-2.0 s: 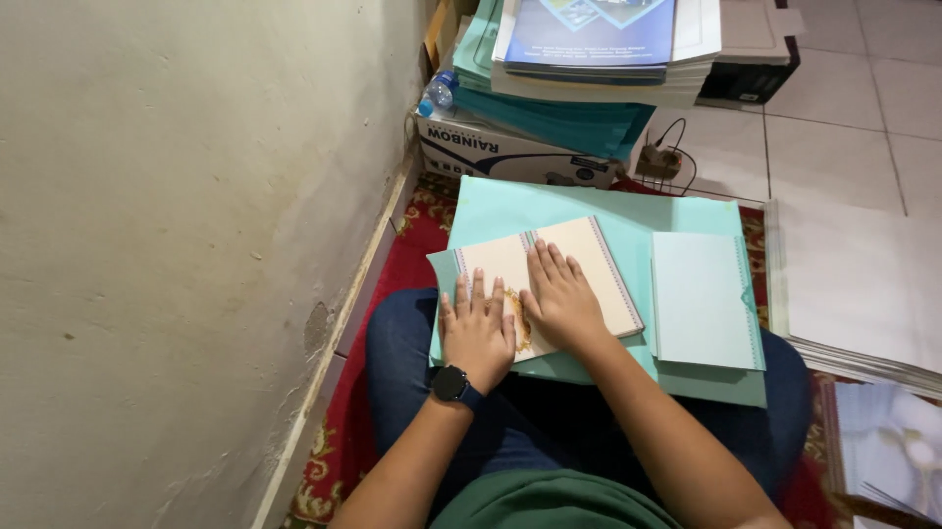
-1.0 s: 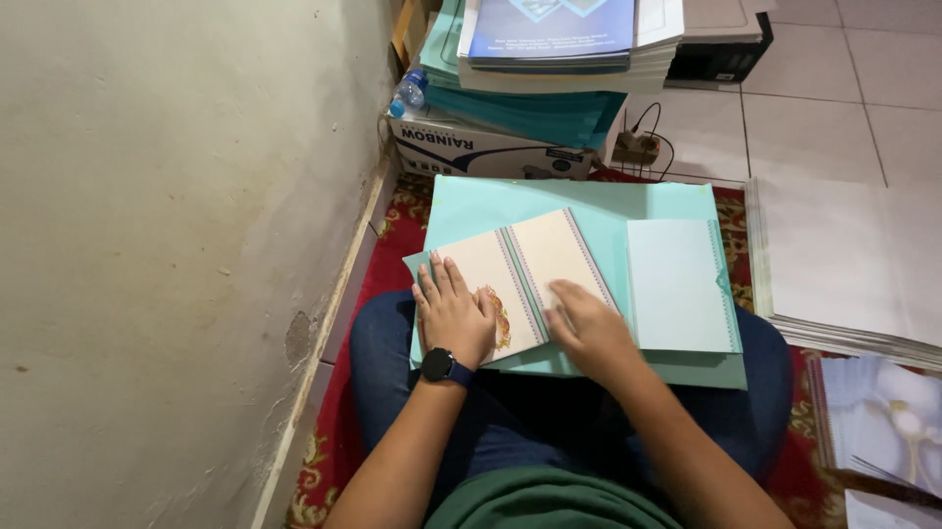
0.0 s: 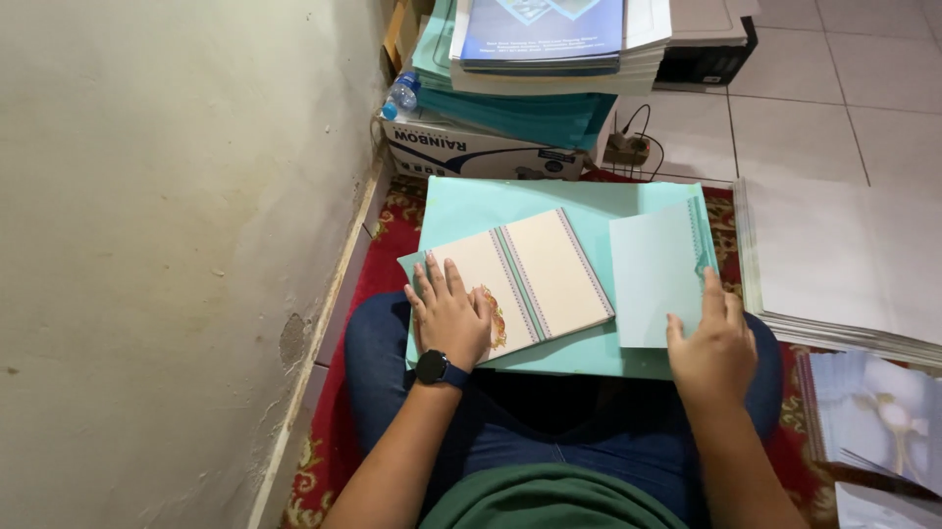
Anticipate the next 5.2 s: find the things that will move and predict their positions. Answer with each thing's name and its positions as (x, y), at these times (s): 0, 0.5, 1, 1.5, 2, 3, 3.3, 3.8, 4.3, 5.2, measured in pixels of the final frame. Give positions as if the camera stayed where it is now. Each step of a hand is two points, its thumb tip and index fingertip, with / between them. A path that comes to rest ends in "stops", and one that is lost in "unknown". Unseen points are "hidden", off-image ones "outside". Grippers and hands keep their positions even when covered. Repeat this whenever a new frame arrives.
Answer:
teal and cream folded card with gold ornament: (659, 276) (526, 290) (517, 284) (522, 281) (524, 280) (522, 282) (521, 285) stops
left hand: (479, 293)/(448, 262) (472, 277)/(470, 305) (450, 279)/(446, 294) (458, 278)/(445, 278) (460, 280)/(451, 286) (457, 280)/(445, 282) (460, 282)/(446, 284) (453, 316)/(426, 281) (439, 298)/(429, 246) (472, 287)/(444, 248)
right hand: (675, 319)/(712, 271) (492, 359)/(474, 344) (520, 325)/(516, 297) (512, 327)/(514, 305) (515, 321)/(517, 302) (514, 307)/(517, 296) (504, 293)/(500, 262) (509, 294)/(503, 262) (510, 294)/(502, 263) (486, 375)/(490, 291)

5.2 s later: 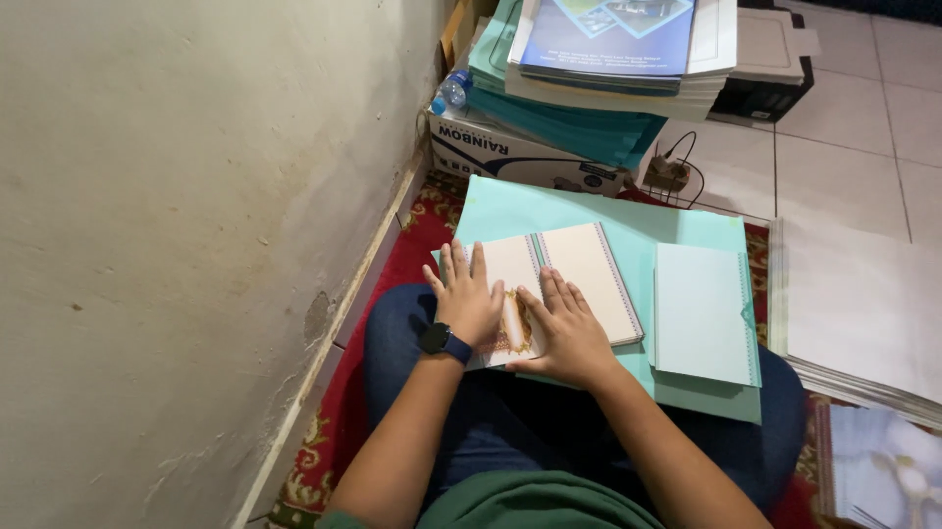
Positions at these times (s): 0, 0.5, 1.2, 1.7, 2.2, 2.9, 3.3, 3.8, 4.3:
left hand: (499, 286)/(476, 244) (509, 285)/(491, 248) (510, 283)/(491, 247) (512, 284)/(492, 247) (509, 281)/(490, 246) (508, 283)/(488, 248) (513, 287)/(491, 252) (495, 271)/(478, 239) (518, 309)/(501, 269)
right hand: (504, 375)/(518, 292) (507, 301)/(518, 260) (519, 282)/(529, 244) (519, 299)/(528, 262) (524, 301)/(533, 263) (518, 276)/(525, 241) (528, 310)/(532, 272) (529, 308)/(532, 271) (523, 294)/(530, 257)

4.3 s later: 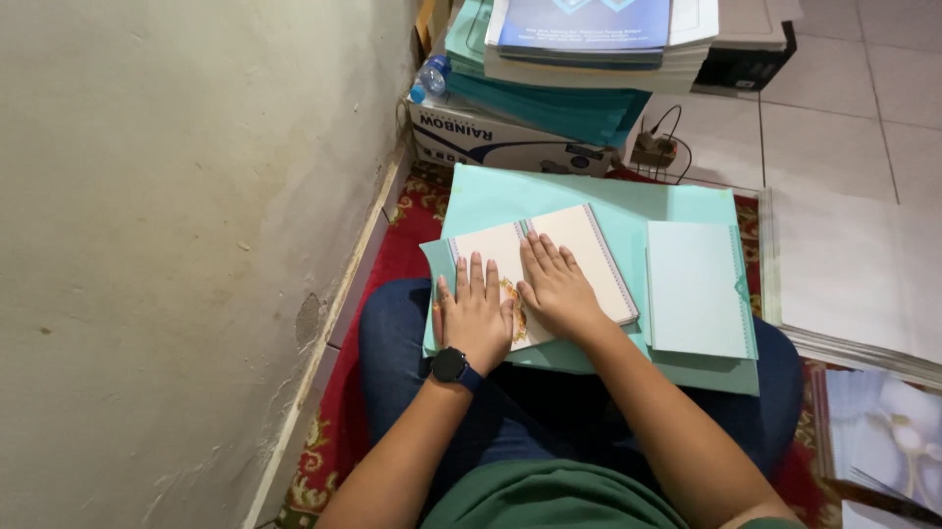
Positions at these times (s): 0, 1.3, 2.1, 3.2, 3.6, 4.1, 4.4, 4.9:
left hand: (513, 300)/(492, 261) (510, 301)/(492, 264) (511, 301)/(493, 262) (495, 262)/(477, 229) stops
right hand: (516, 285)/(522, 246) (527, 294)/(526, 257) (517, 268)/(518, 232) (512, 283)/(518, 245) (510, 264)/(515, 229) (517, 286)/(522, 248) (512, 270)/(519, 234) (516, 297)/(523, 257)

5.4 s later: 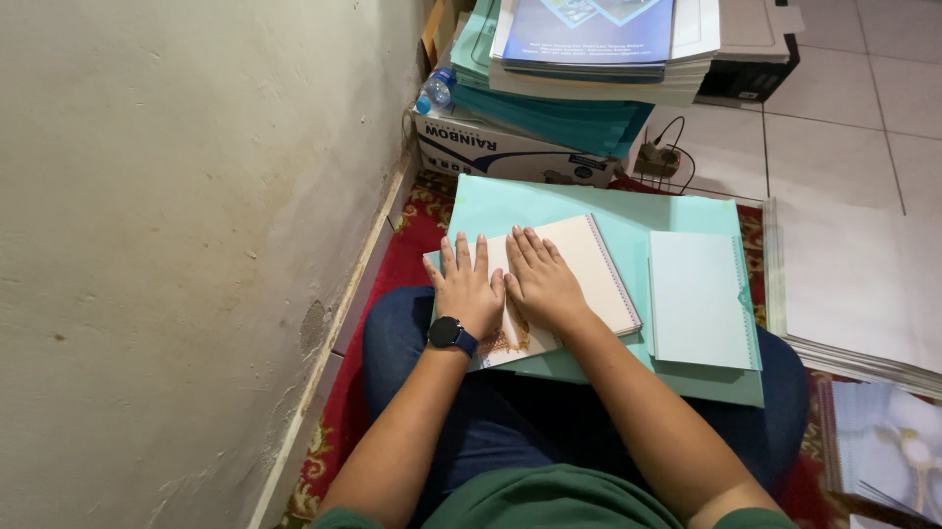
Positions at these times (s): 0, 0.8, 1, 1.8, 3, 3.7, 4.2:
left hand: (499, 274)/(481, 240) (504, 299)/(489, 263) stops
right hand: (505, 277)/(508, 241) (506, 280)/(507, 244) (508, 288)/(510, 252) (511, 300)/(518, 261) (502, 282)/(511, 245) (516, 307)/(524, 268) (511, 303)/(522, 263)

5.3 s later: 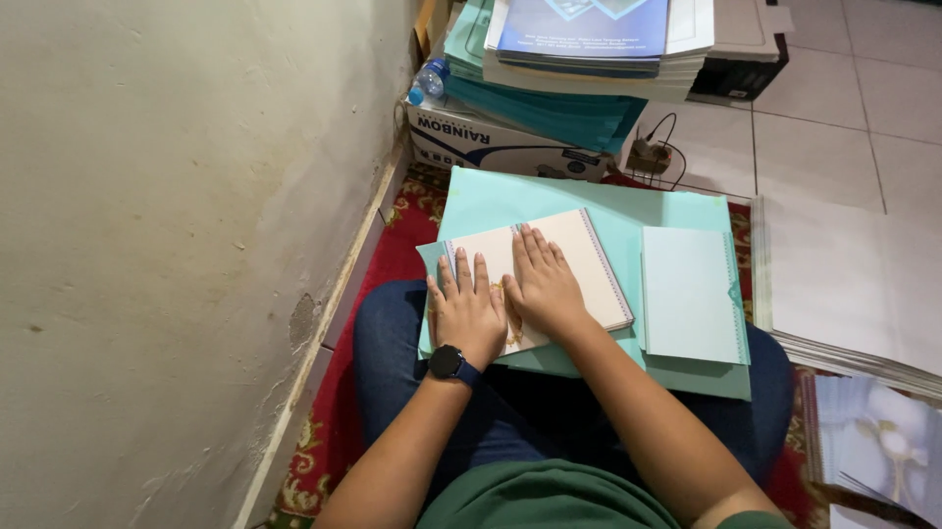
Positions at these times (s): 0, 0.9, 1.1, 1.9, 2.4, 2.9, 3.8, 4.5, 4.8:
left hand: (496, 291)/(478, 256) (476, 259)/(449, 230) (497, 279)/(477, 247) (521, 308)/(514, 270) stops
right hand: (504, 274)/(514, 238) (518, 304)/(526, 263) (519, 302)/(527, 261) (679, 319)/(747, 301) (677, 324)/(742, 305) (678, 323)/(742, 305) (705, 321)/(741, 307) (690, 321)/(762, 300) (690, 324)/(760, 294)

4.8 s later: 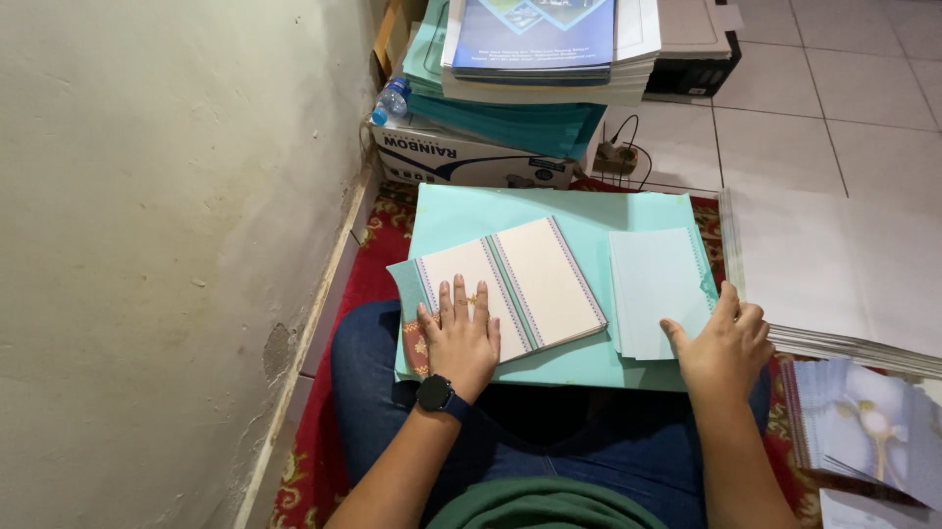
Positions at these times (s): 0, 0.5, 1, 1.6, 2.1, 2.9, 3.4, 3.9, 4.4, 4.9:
teal and cream folded card with gold ornament: (662, 294) (616, 292) (514, 302) stops
left hand: (496, 320)/(483, 282) (489, 312)/(493, 300) (456, 302)/(450, 299) (448, 301)/(437, 296) (447, 294)/(431, 292) (441, 296)/(413, 278) (457, 333)/(428, 286) (435, 316)/(435, 280) (441, 281)/(434, 254) (463, 285)/(441, 256)
right hand: (665, 323)/(729, 288) (589, 300)/(586, 279) (497, 337)/(501, 298) (510, 333)/(518, 310) (505, 334)/(506, 315) (509, 337)/(500, 307) (507, 336)/(497, 304) (494, 370)/(499, 306) stops

